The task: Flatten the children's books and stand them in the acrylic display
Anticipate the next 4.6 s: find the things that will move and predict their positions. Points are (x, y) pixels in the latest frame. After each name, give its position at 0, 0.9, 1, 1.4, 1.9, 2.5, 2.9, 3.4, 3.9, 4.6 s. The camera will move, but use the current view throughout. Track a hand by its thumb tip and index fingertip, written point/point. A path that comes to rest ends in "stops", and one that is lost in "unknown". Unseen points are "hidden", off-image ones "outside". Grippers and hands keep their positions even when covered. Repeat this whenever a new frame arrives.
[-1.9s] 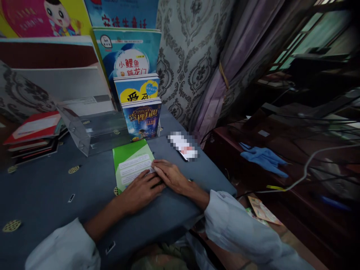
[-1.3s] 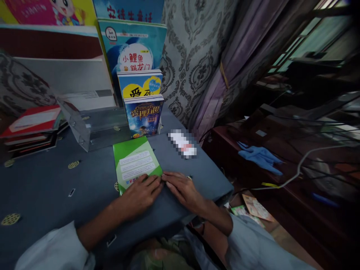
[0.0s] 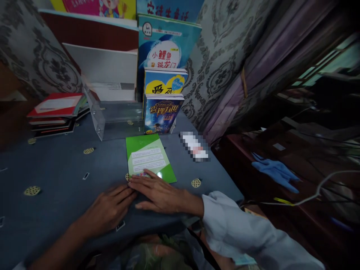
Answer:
green children's picture book: (148, 159) (148, 159) (148, 159) (148, 159) (148, 159) (144, 199) (142, 203) (139, 208) (123, 178) (145, 177)
left hand: (125, 202)/(139, 194) (126, 201)/(139, 192) (125, 201)/(139, 192) (125, 200)/(139, 192) (128, 199)/(139, 189) (129, 198)/(138, 183) (128, 200)/(136, 186) (120, 201)/(128, 194) (69, 165)/(111, 164) (127, 174)/(120, 162)
right hand: (135, 209)/(127, 185) (128, 153)/(122, 146) (128, 151)/(123, 145) (141, 149)/(137, 141) (155, 159)/(154, 146) (163, 237)/(156, 205) (155, 226)/(147, 210) (142, 233)/(137, 221) (165, 184)/(151, 179) (153, 151)/(151, 147)

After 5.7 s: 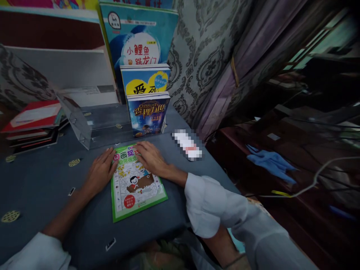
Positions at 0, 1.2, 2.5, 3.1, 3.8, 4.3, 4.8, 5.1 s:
left hand: (117, 161)/(117, 152) (126, 164)/(123, 149) (148, 169)/(152, 161) (148, 169)/(151, 167) (162, 204)/(159, 166) (161, 201)/(159, 167) (160, 190)/(159, 167) (161, 190)/(160, 170)
right hand: (135, 155)/(131, 148) (143, 142)/(136, 137) (144, 156)/(138, 149) (145, 156)/(140, 151) (147, 154)/(144, 156) (147, 154)/(144, 156) (146, 154)/(143, 157) (147, 157)/(143, 158)

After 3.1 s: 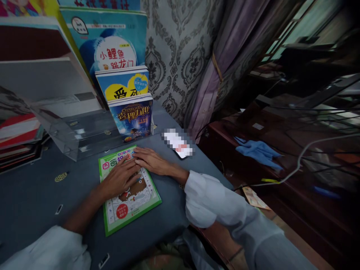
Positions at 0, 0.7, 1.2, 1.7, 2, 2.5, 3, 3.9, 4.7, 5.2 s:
left hand: (139, 174)/(143, 171) (156, 209)/(151, 170) (155, 205)/(151, 170) (153, 194)/(151, 170) (154, 194)/(152, 173) (152, 194)/(154, 192) (149, 204)/(155, 193) (99, 249)/(118, 217) (101, 244)/(117, 217) (96, 245)/(116, 215)
right hand: (135, 161)/(130, 156) (136, 159)/(135, 161) (136, 159)/(134, 161) (135, 159)/(134, 162) (137, 162)/(133, 163) (144, 180)/(136, 176) (154, 195)/(143, 184) (146, 208)/(133, 203) (100, 193)/(92, 184) (114, 162)/(111, 153)

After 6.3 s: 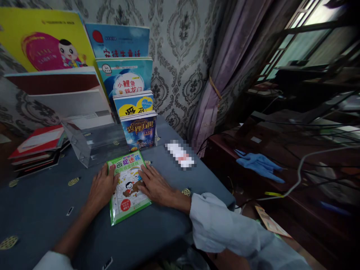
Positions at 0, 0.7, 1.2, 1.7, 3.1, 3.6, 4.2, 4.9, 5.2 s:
green children's picture book: (129, 185) (125, 190) (121, 190) (101, 173) (111, 176) (108, 172) (95, 159) (71, 94) (78, 99)
left hand: (117, 173)/(114, 166) (112, 168)/(110, 165) (99, 162)/(104, 161) (85, 167)/(78, 150) (107, 182)/(88, 162) (94, 179)/(76, 163) (70, 168)/(68, 157) (46, 108)/(38, 99) (57, 111)/(48, 104)
right hand: (137, 187)/(137, 172) (136, 192)/(132, 177) (127, 185)/(129, 168) (108, 191)/(118, 147) (124, 188)/(129, 162) (128, 177)/(127, 161) (120, 156)/(118, 156) (101, 101)/(99, 98) (104, 99)/(92, 82)

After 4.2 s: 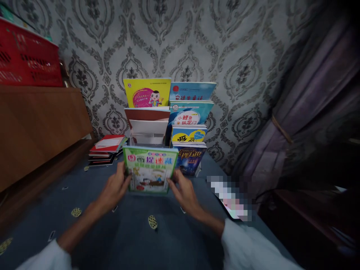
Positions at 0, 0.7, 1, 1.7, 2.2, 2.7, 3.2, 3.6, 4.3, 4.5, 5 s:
green children's picture book: (150, 171) (147, 119) (148, 123) stops
left hand: (131, 172)/(131, 163) (130, 125)/(128, 119) (133, 128)/(129, 122) (132, 117)/(132, 100) (134, 110)/(132, 97) (134, 106)/(135, 97) (137, 110)/(131, 97) (136, 114)/(128, 100) (130, 115)/(131, 109) (131, 117)/(134, 113) (131, 117)/(134, 114)
right hand: (168, 176)/(166, 175) (163, 126)/(163, 124) (166, 125)/(163, 114) (165, 128)/(168, 107) (162, 129)/(163, 110) (160, 130)/(159, 114) (160, 132)/(160, 116) (160, 136)/(158, 121) (154, 168)/(151, 152) (154, 170)/(151, 154) (156, 175)/(152, 160)

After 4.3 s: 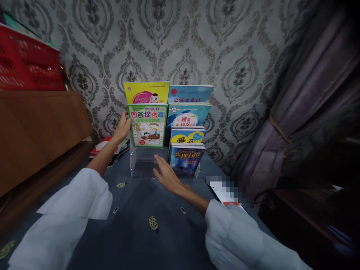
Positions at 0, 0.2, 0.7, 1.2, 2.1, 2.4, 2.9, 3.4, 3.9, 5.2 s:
red children's book: (101, 146) (101, 146) (101, 146) (101, 146) (101, 146) (101, 146) (101, 146) (109, 144) (107, 154) (119, 210)
left hand: (130, 118)/(131, 112) (131, 120)/(134, 116) (131, 120)/(134, 117) (131, 120)/(133, 118) (132, 120)/(133, 117) (130, 121)/(131, 117) (110, 157)/(114, 148) (110, 153)/(115, 151) (106, 172)/(114, 165) (108, 190)/(107, 183)
right hand: (154, 169)/(151, 154) (154, 171)/(151, 156) (156, 177)/(152, 162) (160, 136)/(164, 123) (157, 137)/(163, 127) (157, 142)/(164, 130) (148, 200)/(144, 197) (150, 202)/(146, 204) (150, 203)/(145, 204) (155, 205)/(146, 202)

